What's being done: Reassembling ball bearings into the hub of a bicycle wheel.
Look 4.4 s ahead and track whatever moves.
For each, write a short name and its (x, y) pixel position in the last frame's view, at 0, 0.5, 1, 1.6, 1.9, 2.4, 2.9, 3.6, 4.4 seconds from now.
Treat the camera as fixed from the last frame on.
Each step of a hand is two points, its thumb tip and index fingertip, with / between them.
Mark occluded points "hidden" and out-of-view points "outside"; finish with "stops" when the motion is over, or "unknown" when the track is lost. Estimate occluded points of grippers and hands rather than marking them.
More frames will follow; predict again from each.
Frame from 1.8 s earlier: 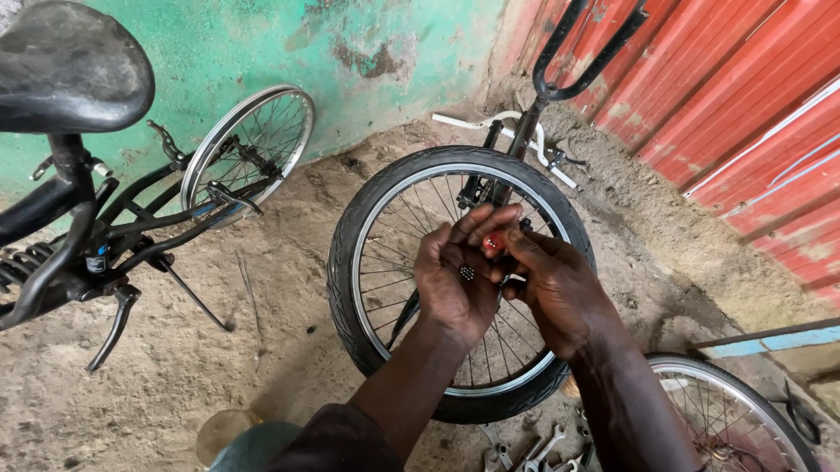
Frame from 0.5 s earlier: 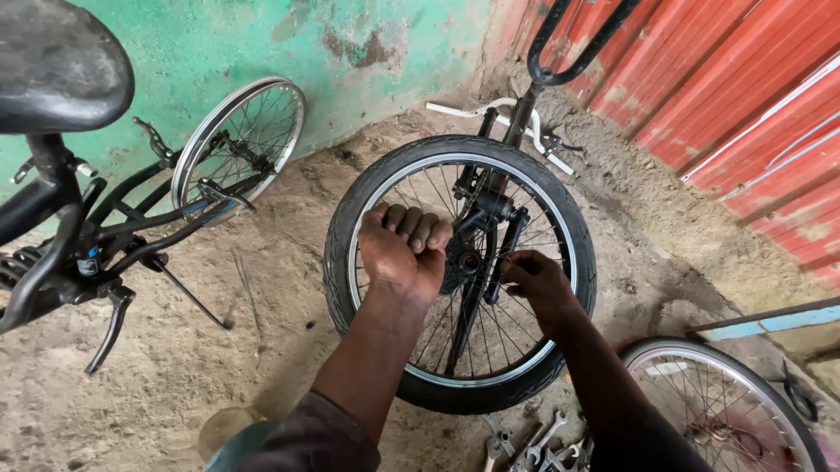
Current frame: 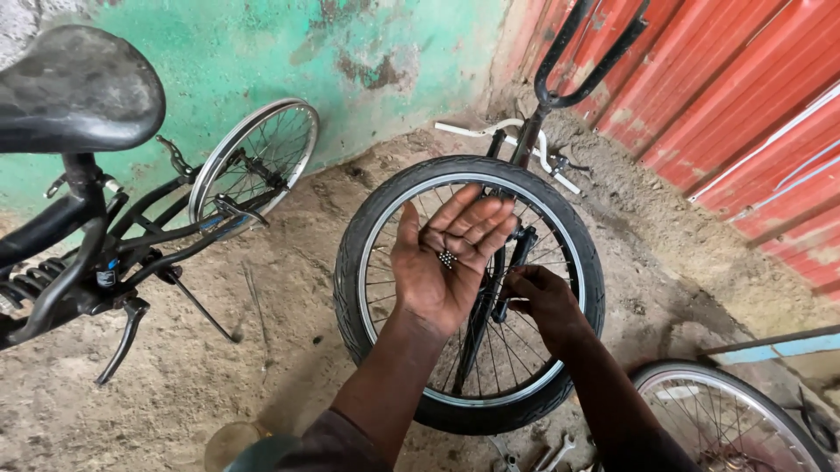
bicycle wheel with thick black tire: (470, 294) (470, 294) (470, 291) (485, 290) (496, 280) (486, 279) (472, 295) stops
handful of small steel ball bearings: (446, 260) (430, 261) (432, 261) (426, 256) stops
left hand: (405, 207)/(468, 185) (387, 218)/(435, 205) (391, 210)/(437, 205) (386, 205)/(429, 200) stops
right hand: (512, 276)/(511, 274) (508, 290)/(523, 285) (490, 312)/(517, 287) (503, 297)/(551, 278) (495, 281)/(544, 279) (466, 294)/(519, 281) (479, 305)/(511, 295) (492, 303)/(495, 284) (491, 301)/(481, 282)

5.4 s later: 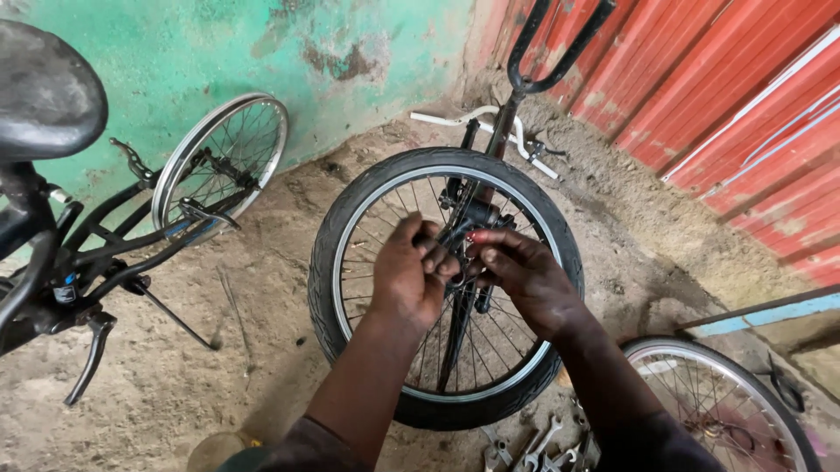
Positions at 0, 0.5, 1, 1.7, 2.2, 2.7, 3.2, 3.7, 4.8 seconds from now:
left hand: (407, 217)/(428, 231) (444, 210)/(463, 226) (466, 212)/(467, 231) (455, 213)/(466, 233) (459, 217)/(467, 235) (462, 216)/(465, 231) (421, 199)/(426, 202) (422, 200)/(428, 200) (424, 198)/(434, 197)
right hand: (485, 255)/(472, 240) (498, 233)/(483, 215) (490, 235)/(477, 216) (489, 233)/(473, 214) (494, 230)/(475, 214) (502, 224)/(478, 210) (482, 289)/(467, 269) (477, 295)/(459, 275) (474, 300)/(459, 275)

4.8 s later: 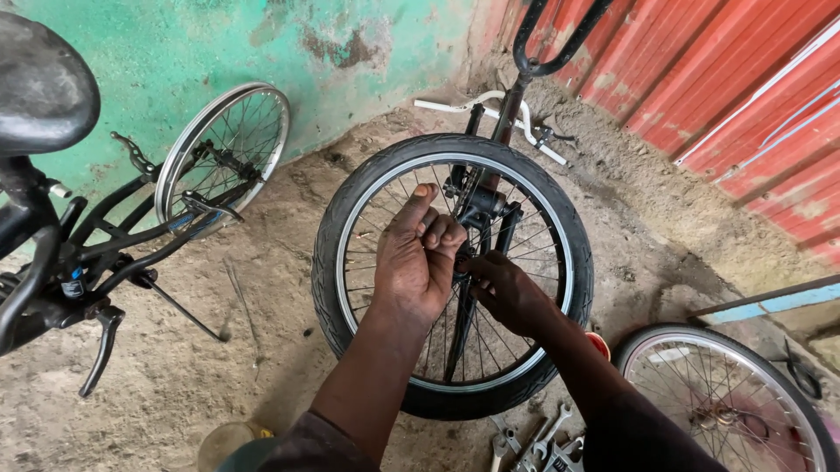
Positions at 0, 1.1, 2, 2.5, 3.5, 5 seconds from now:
bicycle wheel with thick black tire: (451, 275) (451, 275) (451, 275) (451, 275) (451, 275) (630, 112)
left hand: (423, 189)/(433, 188) (425, 191)/(436, 186) (424, 188)/(434, 186) (420, 190)/(428, 187) (350, 172)/(360, 177) (307, 170)/(310, 174)
right hand: (476, 291)/(460, 266) (476, 291)/(462, 265) (476, 289)/(465, 261) (478, 291)/(473, 271) (458, 323)/(473, 304) (554, 200)/(593, 222)

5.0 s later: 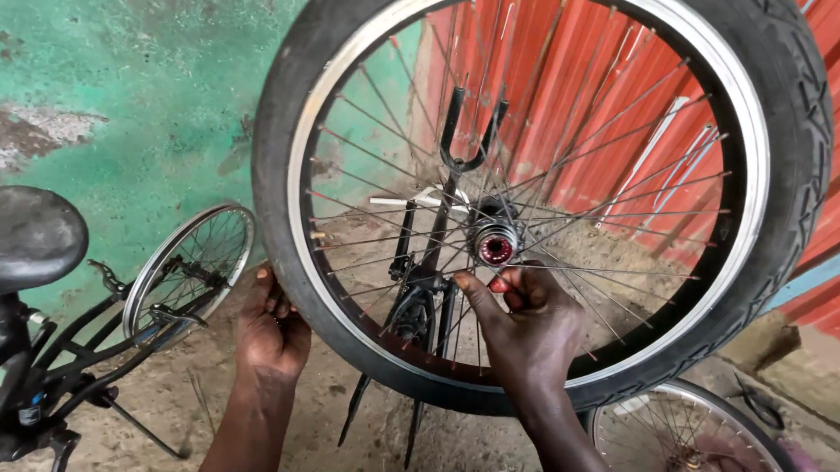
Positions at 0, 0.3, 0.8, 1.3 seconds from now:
bicycle wheel with thick black tire: (535, 190) (516, 197) (457, 284) (551, 255)
right hand: (464, 278)/(502, 293) (460, 283)/(495, 298) (476, 295)/(483, 303) (536, 279)/(522, 295)

